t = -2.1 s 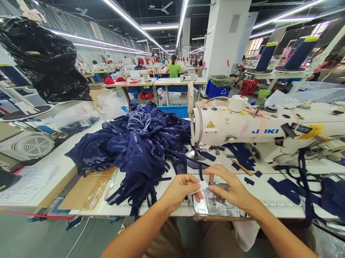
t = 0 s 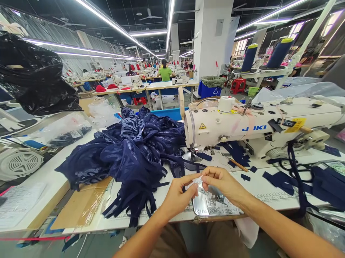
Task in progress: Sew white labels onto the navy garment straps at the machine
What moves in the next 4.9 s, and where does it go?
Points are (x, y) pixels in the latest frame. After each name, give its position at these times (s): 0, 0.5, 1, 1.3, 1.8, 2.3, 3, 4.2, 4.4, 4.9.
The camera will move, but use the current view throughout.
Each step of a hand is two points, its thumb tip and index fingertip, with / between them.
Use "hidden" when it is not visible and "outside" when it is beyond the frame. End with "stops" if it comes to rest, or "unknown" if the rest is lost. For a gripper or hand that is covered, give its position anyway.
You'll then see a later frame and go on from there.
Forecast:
white label: (197, 182) (199, 181) (217, 169) (225, 169) (196, 172) (193, 167) stops
navy garment with straps: (177, 166) (177, 166) (175, 166) (178, 171) (178, 177) (178, 180) stops
left hand: (199, 184)/(203, 176) (198, 182)/(202, 181) (198, 170)/(198, 162) (203, 167)/(201, 167) (198, 166)/(194, 170) (197, 167)/(195, 170) (196, 168)/(194, 170) (195, 167)/(195, 167) (196, 164)/(194, 171) (198, 167)/(195, 170)
right hand: (200, 177)/(204, 182) (201, 176)/(203, 181) (224, 165)/(226, 171) (232, 166)/(232, 171) (202, 167)/(203, 169) (196, 163)/(198, 166) stops

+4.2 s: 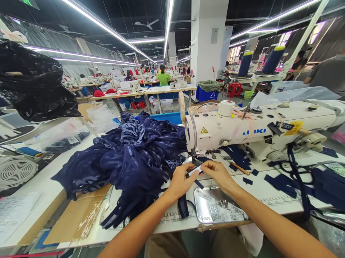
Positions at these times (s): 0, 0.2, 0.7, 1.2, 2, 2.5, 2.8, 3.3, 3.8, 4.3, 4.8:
navy garment with straps: (182, 190) (181, 189) (182, 187) (183, 182) (182, 190) (180, 194) (180, 194) (182, 195) (182, 195) (179, 196) (180, 199)
small navy fabric tab: (204, 159) (204, 159) (204, 159) (204, 159) (204, 159) (199, 166) (197, 163) (196, 165) (196, 164) (198, 163) (195, 161)
left hand: (198, 171)/(197, 172) (198, 169)/(197, 176) (200, 172)/(197, 174) (192, 167)/(190, 172) (196, 172)/(193, 173) (193, 173)/(190, 177) (193, 173)/(190, 177) (195, 173)/(193, 176) (195, 174)/(193, 176) (192, 175)/(191, 176) (199, 173)/(199, 173)
right hand: (199, 167)/(202, 171) (199, 168)/(201, 171) (199, 168)/(201, 172) (213, 166)/(212, 165) (220, 158)/(218, 160) (200, 168)/(200, 167) (201, 167)/(201, 171) (201, 166)/(200, 171) (201, 169)/(197, 171) (205, 175)/(198, 174) (209, 167)/(197, 165)

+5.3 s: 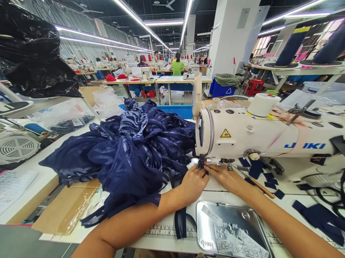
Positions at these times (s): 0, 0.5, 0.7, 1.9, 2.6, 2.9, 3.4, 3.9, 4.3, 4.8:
navy garment with straps: (180, 210) (181, 208) (181, 207) (182, 195) (182, 197) (182, 197) (181, 191) (181, 191) (179, 146) (180, 147)
left hand: (205, 179)/(205, 178) (205, 176)/(206, 174) (205, 174)/(205, 174) (202, 170)/(200, 171) (195, 176)/(201, 173) (194, 175)/(201, 172) (192, 169)/(200, 168) (192, 166)/(191, 164) (195, 166)/(196, 162) (195, 167)/(196, 162)
right hand: (220, 173)/(202, 168) (219, 171)/(203, 165) (218, 171)/(204, 165) (209, 174)/(203, 172) (212, 176)/(202, 171) (211, 176)/(202, 171) (206, 176)/(202, 166) (207, 172)/(208, 165) (221, 178)/(213, 177) (216, 178)/(210, 178)

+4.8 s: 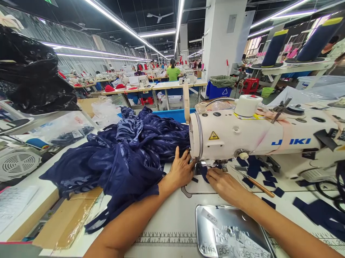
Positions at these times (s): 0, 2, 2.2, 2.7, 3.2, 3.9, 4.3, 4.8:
navy garment with straps: (178, 151) (181, 147) (182, 146) (178, 159) stops
left hand: (193, 171)/(194, 166) (191, 172)/(194, 163) (189, 172)/(194, 162) (184, 186)/(188, 174) (183, 174)/(191, 173) (188, 165)/(190, 167) (181, 169)/(183, 169) (186, 169)/(188, 162)
right hand: (215, 181)/(208, 181) (223, 168)/(219, 171) (223, 167)/(218, 170) (216, 163)/(213, 165) unknown

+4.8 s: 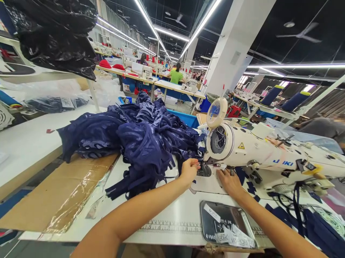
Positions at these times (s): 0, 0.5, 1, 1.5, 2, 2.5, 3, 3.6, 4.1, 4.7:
left hand: (195, 167)/(198, 162) (205, 167)/(207, 166) (202, 168)/(203, 170) (200, 171)/(204, 174) (196, 166)/(199, 168) (201, 182)/(205, 183) (203, 210)/(208, 207) (206, 194)/(208, 191) (209, 186)/(208, 189) (204, 165)/(205, 164)
right hand: (223, 174)/(218, 173) (222, 174)/(218, 173) (222, 175)/(218, 172) (222, 175)/(218, 173) (222, 175)/(218, 173) (222, 175)/(219, 174) (211, 178)/(206, 180) (210, 196)/(210, 204) (221, 196)/(220, 202) (222, 199)/(220, 202)

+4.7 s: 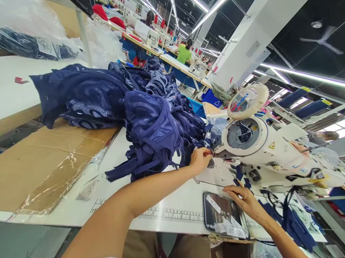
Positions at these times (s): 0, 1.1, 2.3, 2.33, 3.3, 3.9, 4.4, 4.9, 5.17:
right hand: (226, 192)/(221, 194) (222, 190)/(219, 193) (222, 190)/(219, 192) (222, 190)/(219, 192) (222, 190)/(218, 192) (221, 188)/(218, 190) (225, 185)/(223, 188) stops

